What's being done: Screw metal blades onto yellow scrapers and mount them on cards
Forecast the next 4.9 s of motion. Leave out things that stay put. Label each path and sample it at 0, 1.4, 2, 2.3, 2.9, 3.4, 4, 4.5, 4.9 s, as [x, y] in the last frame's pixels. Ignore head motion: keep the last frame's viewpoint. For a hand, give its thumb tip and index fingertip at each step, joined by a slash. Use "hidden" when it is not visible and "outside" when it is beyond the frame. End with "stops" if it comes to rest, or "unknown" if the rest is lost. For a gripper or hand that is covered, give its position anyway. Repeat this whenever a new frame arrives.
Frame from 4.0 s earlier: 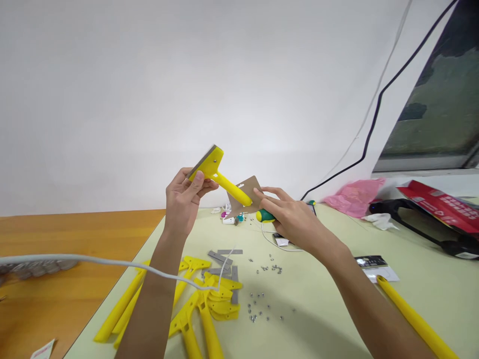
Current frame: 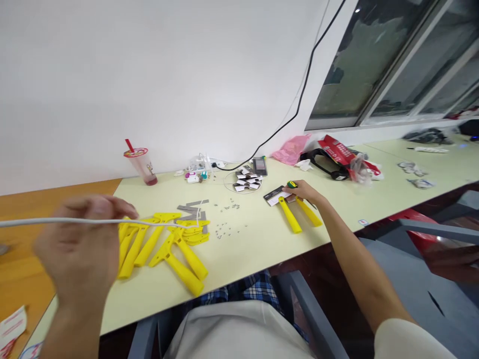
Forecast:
green and yellow screwdriver: [292, 184] [258, 191] [243, 188] [227, 187] [187, 193] [191, 178] [197, 162] [217, 139] [258, 120]
yellow scraper handle: [178, 268] [165, 271] [144, 236] [175, 193] [167, 206] [170, 209] [183, 207] [206, 180] [236, 163]
metal blade: hidden hidden hidden hidden hidden [184, 191] [192, 182] [205, 155] [238, 136]
right hand: [281, 191]/[289, 192] [264, 171]/[252, 184] [242, 182]/[240, 187] [225, 183]/[228, 193] [189, 213]/[189, 200] [188, 197]/[193, 188] [189, 183]/[194, 174] [207, 162]/[215, 150] [242, 142]/[249, 133]

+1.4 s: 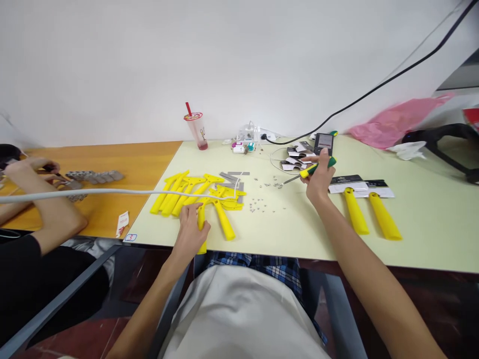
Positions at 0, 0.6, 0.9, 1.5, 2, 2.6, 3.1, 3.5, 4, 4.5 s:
green and yellow screwdriver: [309, 172] [291, 164] [271, 160] [229, 162] [235, 147] [242, 128] [269, 97] [340, 59] [321, 75] [289, 98]
yellow scraper handle: [201, 221] [188, 189] [216, 157] [210, 169] [212, 172] [222, 172] [247, 147] [286, 130] [281, 133] [274, 150]
metal blade: hidden hidden hidden hidden [227, 158] [234, 149] [251, 118] [298, 90] [294, 96] [270, 117]
yellow clamp plate: hidden hidden hidden hidden hidden hidden hidden hidden [238, 140] [245, 109]
left hand: [206, 221]/[203, 205] [190, 184]/[178, 171] [211, 149]/[213, 146] [208, 161]/[211, 156] [209, 165]/[213, 158] [223, 165]/[230, 160] [237, 185]/[234, 184] [241, 192]/[236, 189] [240, 141]/[237, 144] [242, 110]/[244, 113]
right hand: [326, 146]/[304, 162] [291, 157]/[286, 163] [269, 155]/[270, 168] [228, 180]/[230, 169] [229, 165]/[235, 157] [231, 150]/[237, 141] [252, 127]/[263, 112] [302, 99]/[318, 84] [295, 103]/[308, 95] [272, 119]/[282, 112]

